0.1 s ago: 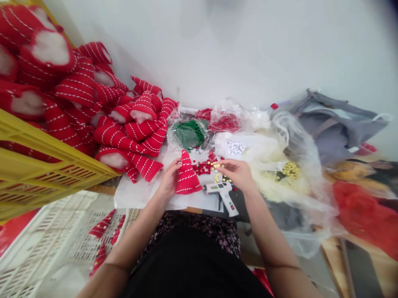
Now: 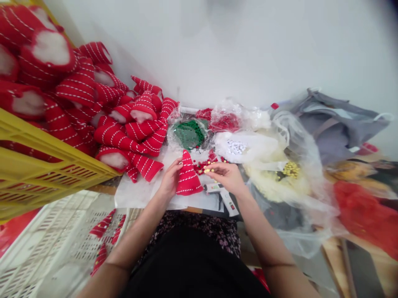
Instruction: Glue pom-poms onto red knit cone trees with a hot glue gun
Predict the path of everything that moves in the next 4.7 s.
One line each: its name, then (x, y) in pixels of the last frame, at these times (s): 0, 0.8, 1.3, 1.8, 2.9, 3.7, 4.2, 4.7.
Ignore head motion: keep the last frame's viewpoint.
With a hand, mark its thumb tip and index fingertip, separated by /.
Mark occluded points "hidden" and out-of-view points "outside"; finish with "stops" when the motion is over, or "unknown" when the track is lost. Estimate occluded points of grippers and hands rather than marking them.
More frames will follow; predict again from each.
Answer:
yellow pom-pom: (206, 167) (200, 165) (196, 165) (192, 165) (190, 167) (186, 165) (187, 163) (189, 163)
yellow pom-pom: (208, 171) hidden hidden hidden (182, 182) (177, 181) (178, 179) (180, 179)
green pom-pom: hidden hidden hidden hidden hidden hidden (203, 154) (200, 164)
right hand: (206, 172)/(205, 169) (202, 169)/(198, 167) (197, 167)/(194, 167) (205, 168)/(191, 161) (197, 165)/(197, 165) (192, 143)/(192, 143) (202, 156)/(201, 155) (197, 167)/(199, 165)

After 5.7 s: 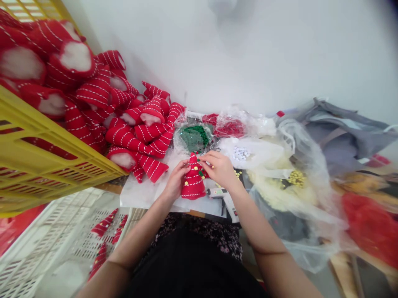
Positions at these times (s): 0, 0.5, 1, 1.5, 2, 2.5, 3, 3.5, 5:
yellow pom-pom: (196, 168) (194, 167) (194, 168) (193, 168) (185, 163) (191, 164) (194, 166) stops
yellow pom-pom: (187, 184) (185, 183) (186, 184) (184, 184) (177, 180) (183, 180) stops
green pom-pom: (198, 157) (194, 162) (195, 162) (193, 162) (184, 158) (190, 159) (194, 161) stops
green pom-pom: (201, 173) (200, 172) (199, 173) (198, 172) (191, 168) (196, 168) (200, 171) hidden hidden
left hand: (191, 169)/(191, 162) (190, 168)/(190, 162) (191, 169)/(191, 163) (190, 168)/(189, 163) (181, 165)/(180, 159) (187, 166)/(186, 160) (191, 167)/(191, 161) stops
right hand: (200, 161)/(195, 161) (203, 174)/(207, 171) (203, 174)/(204, 172) (209, 171)/(202, 171) (229, 165)/(226, 166) (217, 172)/(216, 172) (206, 170)/(205, 171) (198, 172)/(204, 172) (212, 176)/(200, 172)

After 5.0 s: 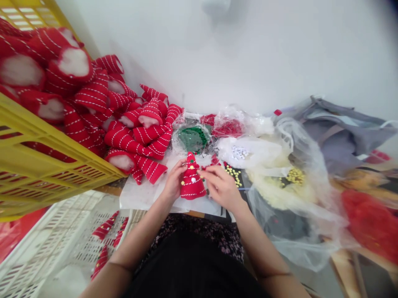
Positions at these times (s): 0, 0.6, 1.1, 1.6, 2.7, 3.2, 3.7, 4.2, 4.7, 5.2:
red knit cone tree: (192, 180) (186, 181) (177, 184) (180, 184) (93, 255) stops
red knit cone tree: (151, 170) (151, 170) (151, 170) (151, 170) (151, 170) (153, 172) (173, 181) (189, 177) stops
white hot glue gun: (224, 197) (224, 197) (224, 197) (224, 197) (224, 197) (222, 197) (239, 190) (231, 197) (223, 199) (223, 203)
yellow pom-pom: (192, 167) (183, 168) (177, 170) (182, 172) hidden hidden hidden hidden hidden hidden
yellow pom-pom: (183, 183) (175, 184) (168, 187) (171, 189) hidden hidden hidden hidden hidden hidden
green pom-pom: (192, 161) (185, 162) (178, 164) (182, 165) hidden hidden hidden hidden hidden hidden
white pom-pom: (193, 180) (184, 182) (177, 185) (182, 186) hidden hidden hidden hidden hidden hidden
left hand: (189, 168)/(188, 161) (182, 168)/(184, 160) (174, 170)/(176, 161) (178, 172)/(179, 163) (77, 241)/(70, 242) (151, 167)/(148, 165) (169, 172)/(176, 172) (189, 166)/(188, 168) stops
right hand: (209, 176)/(197, 172) (196, 168)/(194, 181) (226, 156)/(229, 158) (191, 172)/(193, 171) (237, 184)/(239, 185) (228, 207)/(233, 201) (230, 199)/(229, 194) (225, 203)/(219, 208) (220, 207)/(218, 214) (222, 210)/(218, 207)

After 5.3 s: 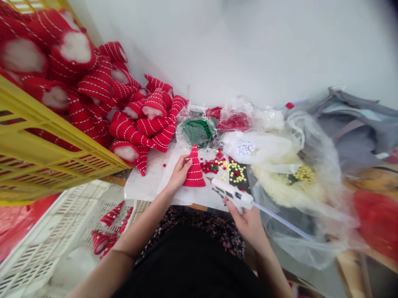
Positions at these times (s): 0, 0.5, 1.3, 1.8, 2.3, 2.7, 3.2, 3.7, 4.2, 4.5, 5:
red knit cone tree: (194, 170) (197, 173) (195, 172) (197, 172) (197, 172) (198, 173) (197, 174) (198, 175) stops
white hot glue gun: (235, 195) (227, 191) (233, 186) (231, 192) (221, 195) (227, 192) (225, 192) (232, 187) (234, 188) (232, 186) (231, 185)
left hand: (193, 160)/(191, 158) (196, 163)/(195, 159) (194, 161)/(195, 158) (196, 163)/(196, 158) (199, 165)/(196, 159) (197, 164)/(196, 160) (197, 165)/(196, 161) (197, 165)/(196, 161) stops
right hand: (228, 201)/(224, 199) (221, 197)/(221, 207) (226, 194)/(222, 205) (225, 199)/(221, 198) (218, 203)/(215, 197) (223, 199)/(220, 194) (220, 197)/(218, 191) (224, 193)/(221, 198) (226, 194)/(225, 190) (223, 191)/(221, 192) (223, 190)/(224, 183)

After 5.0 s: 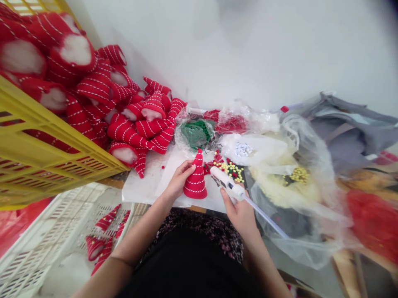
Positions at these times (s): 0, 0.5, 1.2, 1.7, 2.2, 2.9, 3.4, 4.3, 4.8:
red knit cone tree: (197, 179) (198, 180) (187, 173) (191, 175) (195, 179) (193, 176) (187, 173) (191, 176) (192, 175)
green pom-pom: hidden hidden hidden hidden (200, 156) (194, 155) (187, 152) (194, 156) (194, 155)
left hand: (197, 166)/(197, 164) (200, 169)/(200, 166) (185, 161)/(183, 160) (190, 163)/(189, 162) (197, 166)/(197, 164) (192, 164)/(191, 162) (186, 161)/(184, 161) (192, 164)/(191, 162) (192, 163)/(191, 162)
right hand: (222, 191)/(223, 185) (221, 188)/(219, 184) (228, 191)/(238, 203) (219, 169)/(214, 167) (200, 160)/(196, 160) (207, 162)/(203, 162) (211, 172)/(205, 172) (196, 169)/(193, 164) (204, 164)/(198, 163)

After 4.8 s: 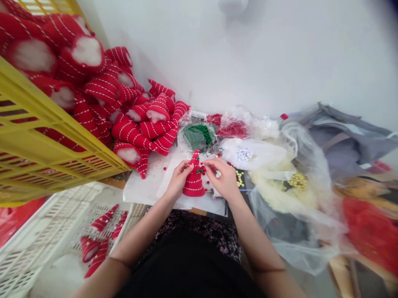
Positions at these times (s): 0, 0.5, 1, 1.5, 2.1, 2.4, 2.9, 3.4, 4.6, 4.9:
yellow pom-pom: hidden hidden hidden hidden hidden hidden hidden (228, 173) (197, 165) (196, 164)
right hand: (207, 167)/(201, 166) (204, 184)/(199, 181) (218, 174)/(213, 170) (201, 170)/(198, 172) (198, 172)/(196, 172) (217, 163)/(213, 160) (218, 167)/(215, 167) (231, 179)/(227, 179) (240, 161)/(237, 163) (234, 161)/(233, 160)

